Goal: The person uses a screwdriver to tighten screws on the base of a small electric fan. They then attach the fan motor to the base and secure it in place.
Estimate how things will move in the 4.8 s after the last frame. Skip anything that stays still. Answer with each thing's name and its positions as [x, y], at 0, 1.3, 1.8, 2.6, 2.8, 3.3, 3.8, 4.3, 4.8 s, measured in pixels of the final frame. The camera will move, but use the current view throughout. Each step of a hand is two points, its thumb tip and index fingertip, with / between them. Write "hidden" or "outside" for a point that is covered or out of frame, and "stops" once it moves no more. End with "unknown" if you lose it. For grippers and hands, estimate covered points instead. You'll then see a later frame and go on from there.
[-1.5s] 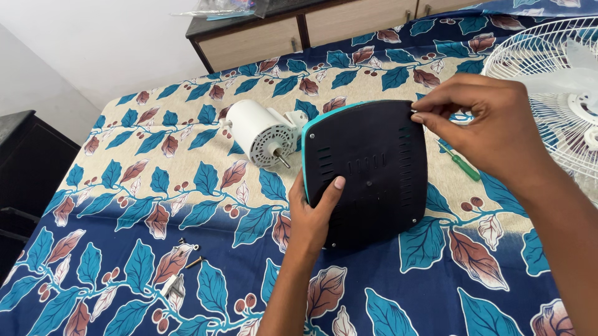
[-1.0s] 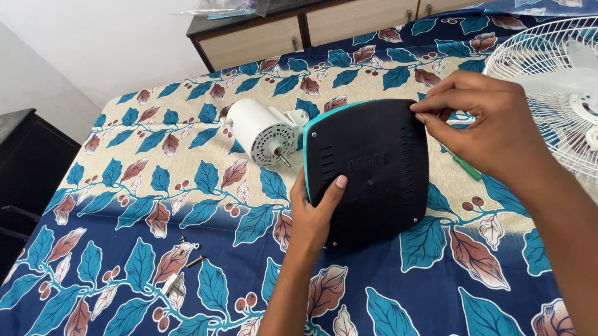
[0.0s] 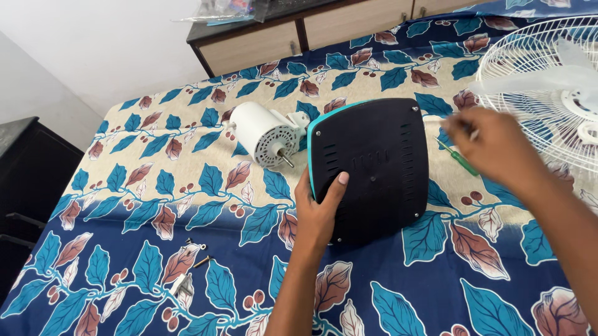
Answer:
green-handled screwdriver: [460, 159] [477, 136] [468, 136] [468, 133] [464, 131] [453, 131] [454, 123] [427, 118] [425, 115]
left hand: [344, 174]/[338, 159] [343, 174]/[335, 159] [344, 174]/[337, 158] [346, 176]/[335, 159] [347, 175]/[322, 152] [398, 65]/[394, 56] [405, 84]/[371, 102] [405, 84]/[371, 88] [404, 85]/[372, 83]
right hand: [445, 130]/[448, 126] [474, 141]/[482, 133] [468, 144]/[473, 128] [469, 141]/[474, 129] [476, 145]/[474, 129] [465, 148]/[463, 133] [455, 133]/[469, 120] [437, 132]/[440, 123] [435, 124]/[449, 109]

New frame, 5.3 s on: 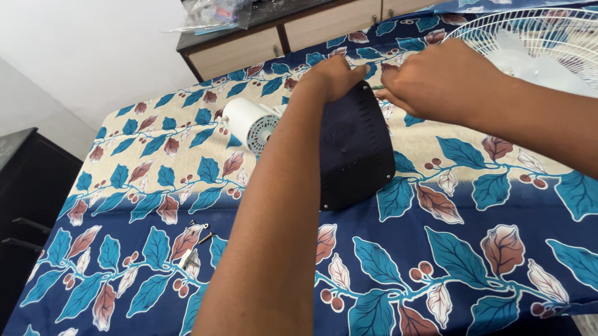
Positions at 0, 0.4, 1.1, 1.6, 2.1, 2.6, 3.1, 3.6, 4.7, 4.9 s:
green-handled screwdriver: [381, 88] [378, 92] [378, 89] [385, 89] [375, 90] [376, 91] [389, 91] [395, 92] [379, 88] [395, 88]
right hand: [387, 99]/[403, 78] [393, 98]/[398, 89] [388, 96]/[402, 86] [395, 95]/[406, 92] [402, 102]/[400, 90] [395, 97]/[395, 86] [392, 100]/[397, 83] [388, 96]/[398, 94] [387, 102]/[403, 95] [386, 96]/[393, 93]

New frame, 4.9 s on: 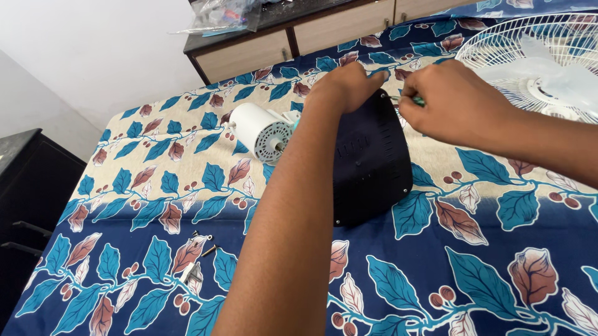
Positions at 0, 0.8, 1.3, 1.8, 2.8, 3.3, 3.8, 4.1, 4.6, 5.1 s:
green-handled screwdriver: [415, 100] [416, 98] [397, 97] [400, 95] [413, 96] [393, 96] [412, 95] [395, 97] [393, 99] [413, 104]
right hand: [405, 108]/[412, 105] [404, 106]/[414, 106] [428, 97]/[417, 90] [405, 103]/[409, 98] [406, 104]/[405, 91] [417, 106]/[411, 99] [414, 104]/[413, 92] [431, 94]/[414, 78] [400, 101]/[419, 114] [408, 116]/[411, 92]

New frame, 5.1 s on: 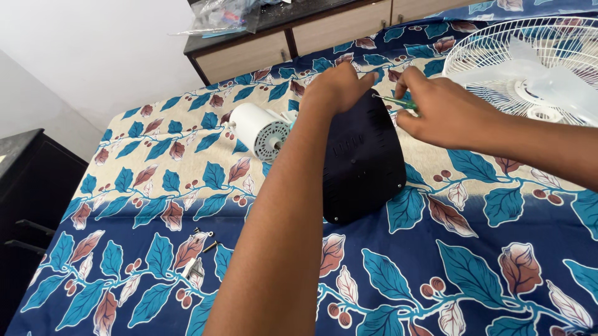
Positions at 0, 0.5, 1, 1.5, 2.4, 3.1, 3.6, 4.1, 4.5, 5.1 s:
turquoise fan base with black underside: [354, 155] [353, 154] [353, 156] [353, 155] [353, 154] [347, 157] [347, 158] [374, 137] [373, 133] [379, 113]
green-handled screwdriver: [406, 105] [409, 96] [409, 97] [408, 96] [384, 96] [406, 109] [414, 142] [429, 140] [430, 137] [413, 141]
left hand: [376, 76]/[349, 81] [374, 74]/[346, 77] [375, 75]/[348, 78] [374, 74]/[347, 79] [376, 75]/[352, 86] [359, 53]/[346, 42] [319, 175]/[306, 151] [395, 208]/[350, 138] [388, 199]/[342, 137] [371, 204]/[370, 148]
right hand: [402, 116]/[405, 93] [403, 104]/[401, 91] [402, 104]/[400, 92] [400, 102]/[401, 92] [415, 109]/[411, 99] [402, 113]/[405, 112] [410, 143]/[403, 149] [416, 141]/[417, 136] [417, 140]/[414, 132] [412, 144]/[399, 131]

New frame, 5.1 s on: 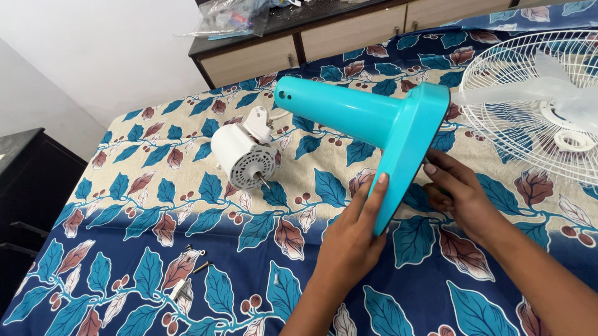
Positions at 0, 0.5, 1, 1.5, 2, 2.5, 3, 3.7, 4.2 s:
turquoise fan base with black underside: [392, 135] [397, 132] [393, 133] [388, 146] [386, 144] [394, 150] [414, 167] [435, 187] [410, 204]
green-handled screwdriver: [429, 164] [435, 186] [381, 136] [329, 87] [324, 102] [340, 104] [363, 121] [408, 116] [441, 148]
white fan motor: [243, 155] [243, 155] [243, 155] [243, 155] [250, 155] [266, 154] [279, 173] [261, 179] [242, 114]
left hand: [381, 235]/[382, 176] [378, 222]/[386, 174] [384, 224]/[388, 173] [386, 227]/[382, 175] [251, 134]/[213, 156] [267, 149]/[250, 151] [278, 170]/[271, 180] [276, 188]/[248, 171] [285, 139]/[207, 95]
right hand: [428, 169]/[413, 152] [437, 171]/[414, 153] [463, 106]/[449, 105] [322, 131]/[350, 81] [328, 136]/[342, 92] [332, 143]/[356, 93] [347, 154]/[368, 105] [387, 156]/[406, 100] [405, 179]/[422, 135]

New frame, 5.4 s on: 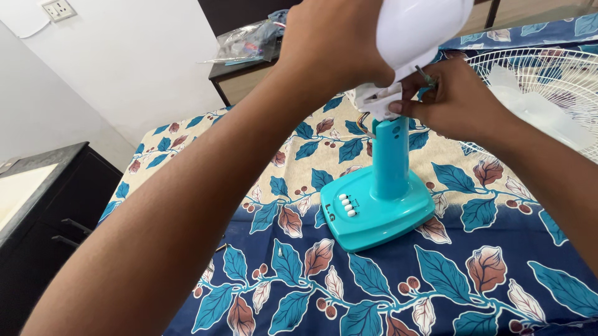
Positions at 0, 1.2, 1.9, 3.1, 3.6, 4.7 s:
green-handled screwdriver: [427, 80] [441, 72] [435, 81] [433, 78] [433, 82] [422, 96]
white fan motor: [406, 37] [419, 32] [410, 40] [415, 36] [415, 38] [401, 45]
right hand: [393, 110]/[399, 96] [401, 100]/[402, 85] [397, 106]/[395, 95] [397, 104]/[392, 91] [397, 106]/[391, 91] [395, 100]/[392, 99]

